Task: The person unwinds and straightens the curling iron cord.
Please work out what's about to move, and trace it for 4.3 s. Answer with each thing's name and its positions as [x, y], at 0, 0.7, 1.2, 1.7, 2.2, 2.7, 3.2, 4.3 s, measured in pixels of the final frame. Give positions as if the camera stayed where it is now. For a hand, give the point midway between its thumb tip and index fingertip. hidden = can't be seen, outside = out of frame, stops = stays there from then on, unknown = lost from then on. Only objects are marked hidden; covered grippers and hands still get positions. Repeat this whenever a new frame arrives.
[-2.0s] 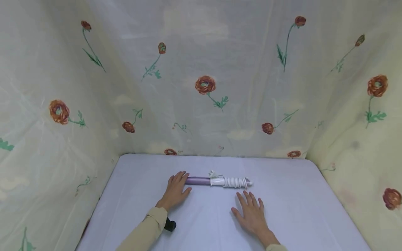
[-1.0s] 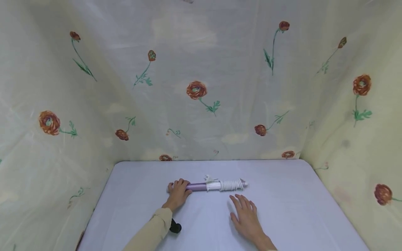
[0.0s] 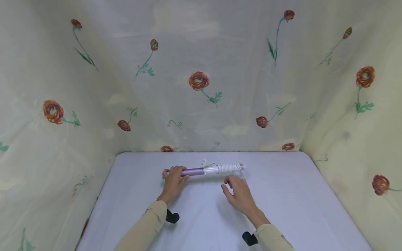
purple and white curling iron with cord: [205, 170] [206, 174] [206, 174] [205, 174] [201, 175] [202, 180] [202, 177] [201, 172]
left hand: [197, 169] [197, 170] [197, 171] [196, 169] [190, 170] [189, 174] [191, 173] [191, 169]
right hand: [229, 180] [211, 163] [219, 159] [225, 154] [224, 154] [232, 165] [226, 183] [226, 182]

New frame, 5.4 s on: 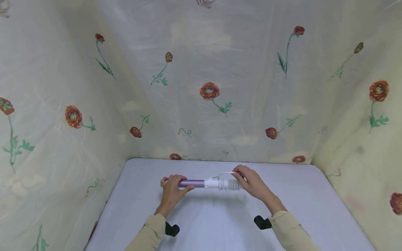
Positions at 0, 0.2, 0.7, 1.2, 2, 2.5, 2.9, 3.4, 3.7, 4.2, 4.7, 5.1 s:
purple and white curling iron with cord: [208, 183] [208, 185] [209, 188] [211, 195] [211, 182] [212, 182] [212, 182] [210, 182] [210, 183] [210, 185] [214, 188] [211, 189]
right hand: [238, 171] [240, 169] [247, 174] [250, 186] [237, 202] [226, 202] [221, 192] [230, 188] [236, 180] [241, 170] [245, 173] [245, 174]

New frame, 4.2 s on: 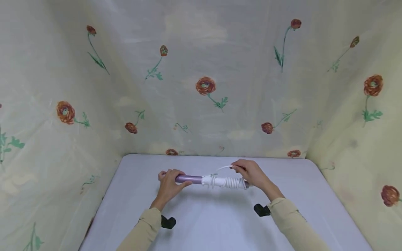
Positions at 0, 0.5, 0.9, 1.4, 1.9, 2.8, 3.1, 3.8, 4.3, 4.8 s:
right hand: [237, 166] [241, 169] [241, 169] [249, 175] [235, 190] [215, 185] [221, 184] [236, 168] [241, 165] [245, 171]

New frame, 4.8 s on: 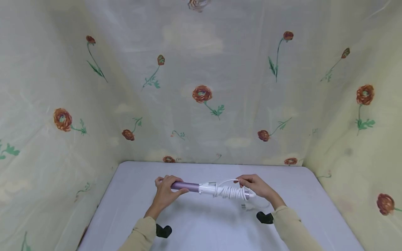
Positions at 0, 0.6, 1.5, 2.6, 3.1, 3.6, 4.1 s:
purple and white curling iron with cord: [205, 188] [203, 185] [202, 180] [200, 178] [201, 182] [199, 184] [199, 186]
right hand: [242, 178] [237, 190] [212, 183] [215, 192] [232, 182] [238, 172] [239, 173]

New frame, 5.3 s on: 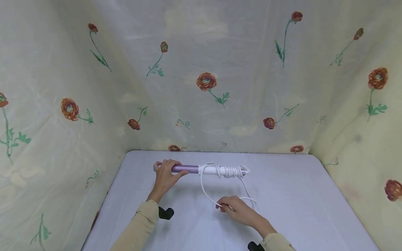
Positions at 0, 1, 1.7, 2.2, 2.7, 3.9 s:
purple and white curling iron with cord: [202, 169] [199, 167] [202, 171] [202, 174] [208, 176] [205, 168]
right hand: [225, 201] [214, 185] [241, 162] [245, 161] unknown

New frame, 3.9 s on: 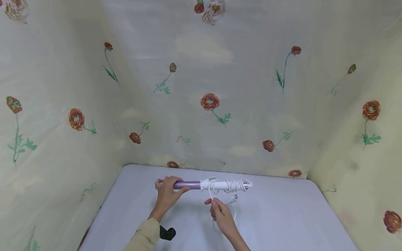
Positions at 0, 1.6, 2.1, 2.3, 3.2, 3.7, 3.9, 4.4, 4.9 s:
purple and white curling iron with cord: [204, 185] [208, 190] [204, 183] [203, 183] [204, 189] [198, 183] [198, 177] [203, 179] [198, 181]
right hand: [214, 197] [236, 191] [215, 207] [217, 209] [251, 174] [255, 180] [248, 189] [221, 192] [229, 198]

